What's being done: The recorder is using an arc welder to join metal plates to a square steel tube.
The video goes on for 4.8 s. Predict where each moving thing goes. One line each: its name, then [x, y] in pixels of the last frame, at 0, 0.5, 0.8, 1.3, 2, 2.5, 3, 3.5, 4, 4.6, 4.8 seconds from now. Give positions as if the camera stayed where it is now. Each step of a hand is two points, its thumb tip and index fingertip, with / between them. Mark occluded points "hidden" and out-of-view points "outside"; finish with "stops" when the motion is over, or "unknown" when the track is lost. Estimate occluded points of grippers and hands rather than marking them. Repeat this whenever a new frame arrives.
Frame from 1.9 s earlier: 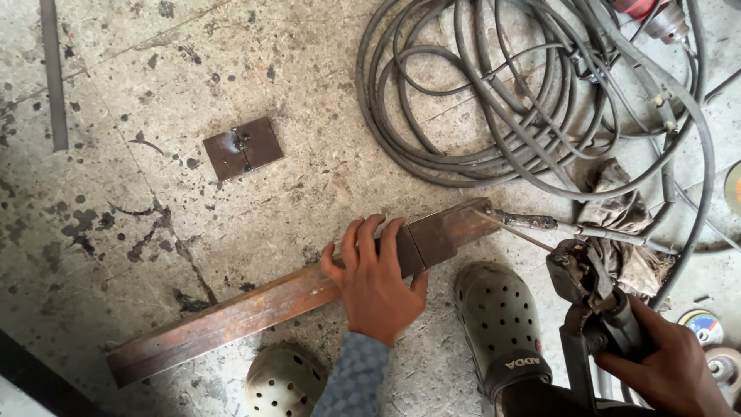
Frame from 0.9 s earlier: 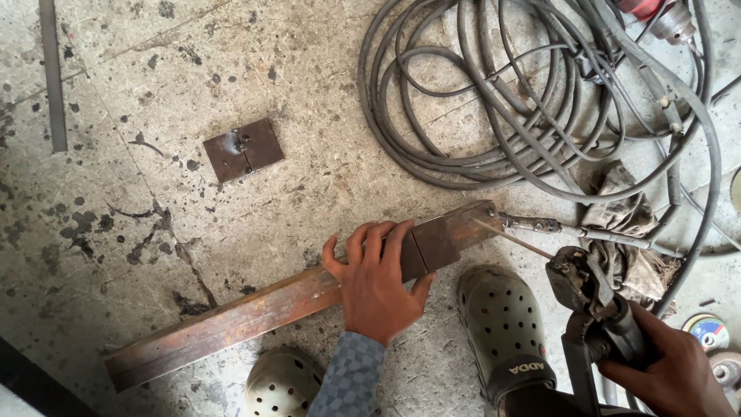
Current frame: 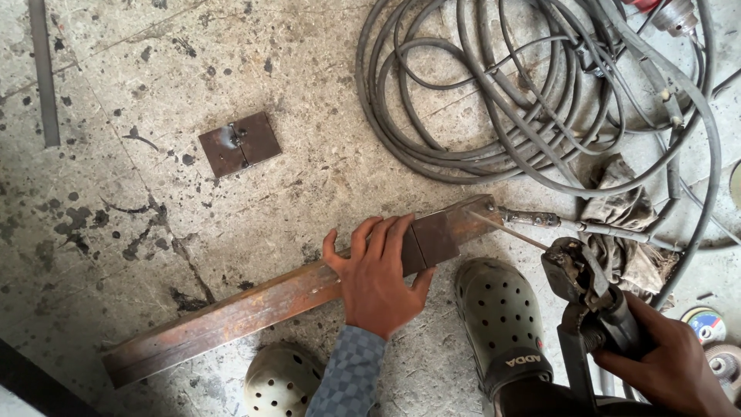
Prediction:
black welding electrode holder with rod: [596, 302] [594, 285] [532, 241] [509, 235] [504, 227] [502, 223] [533, 228] [584, 309] [559, 309] [583, 290] [595, 285]
left hand: [435, 274]/[407, 218] [435, 277]/[399, 212] [419, 281]/[381, 211] [431, 276]/[397, 215] [430, 270]/[408, 218] [431, 267]/[409, 214] [440, 280]/[399, 220] [618, 384]/[588, 313] [595, 370]/[575, 310] [504, 321]/[488, 299] [444, 280]/[396, 242]
right hand: [601, 357]/[628, 298] [571, 329]/[569, 282] [529, 295]/[508, 228] [511, 290]/[494, 217] [504, 281]/[491, 219] [500, 278]/[484, 209] [522, 287]/[519, 239] [607, 343]/[596, 276] [591, 350]/[573, 280] [598, 340]/[598, 281] [602, 337]/[611, 276]

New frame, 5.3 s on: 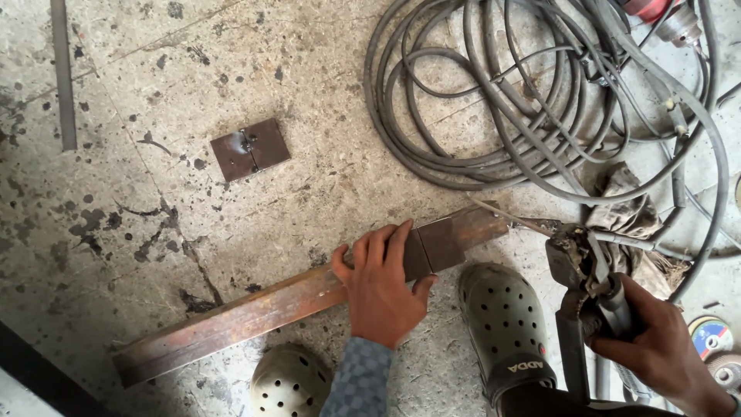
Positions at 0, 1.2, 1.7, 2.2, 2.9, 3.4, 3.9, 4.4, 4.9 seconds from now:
black welding electrode holder with rod: [592, 291] [591, 296] [589, 309] [601, 294] [597, 300] [565, 292] [545, 290] [546, 285] [542, 282]
left hand: [436, 282]/[405, 224] [434, 281]/[409, 231] [430, 277]/[379, 224] [505, 321]/[485, 262] [482, 291]/[457, 237] [480, 288]/[454, 239] [480, 290]/[456, 243] [472, 297]/[455, 248] [474, 292]/[455, 255]
right hand: [596, 343]/[600, 304] [596, 345]/[600, 298] [599, 355]/[600, 296] [604, 350]/[613, 285] [604, 347]/[613, 282] [581, 338]/[589, 273] [573, 336]/[574, 268] stops

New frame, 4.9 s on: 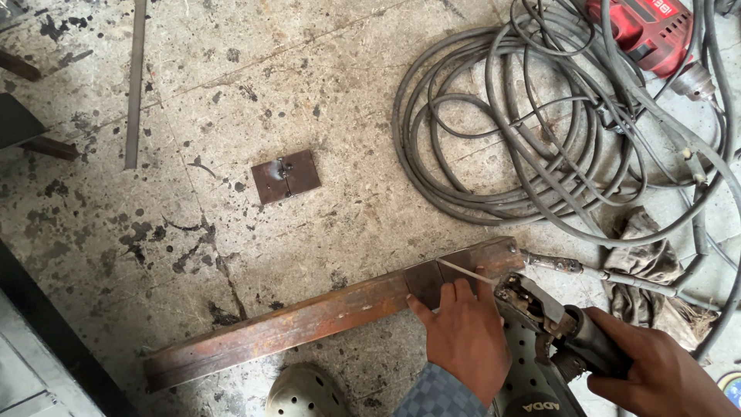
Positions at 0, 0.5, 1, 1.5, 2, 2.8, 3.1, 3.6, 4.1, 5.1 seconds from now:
black welding electrode holder with rod: [559, 328] [561, 328] [624, 338] [622, 338] [613, 336] [557, 325] [555, 325] [554, 324] [554, 322] [592, 321]
left hand: [491, 329]/[473, 292] [497, 328]/[472, 284] [497, 325]/[471, 275] [498, 326]/[471, 275] [496, 328]/[470, 272] [502, 325]/[469, 282] [503, 326]/[470, 286] [501, 327]/[469, 285] [503, 329]/[468, 286] [569, 394]/[566, 362]
right hand: [588, 382]/[589, 316] [596, 389]/[599, 318] [642, 398]/[661, 337] [639, 400]/[654, 336] [626, 396]/[626, 328] [580, 379]/[584, 317] [581, 380]/[585, 317] [581, 379]/[582, 315] [581, 380]/[586, 314] [610, 386]/[608, 320]

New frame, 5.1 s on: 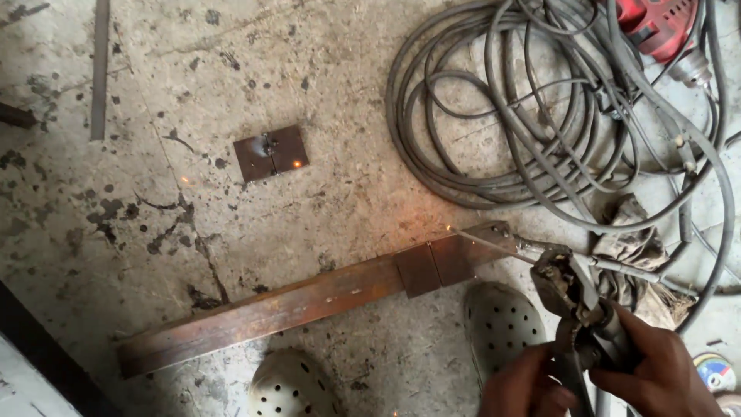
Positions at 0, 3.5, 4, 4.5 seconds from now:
black welding electrode holder with rod: [585, 310] [594, 350] [586, 369] [595, 356]
right hand: [598, 375]/[598, 310] [631, 409]/[598, 334] [603, 408]/[580, 365] [639, 407]/[608, 328]

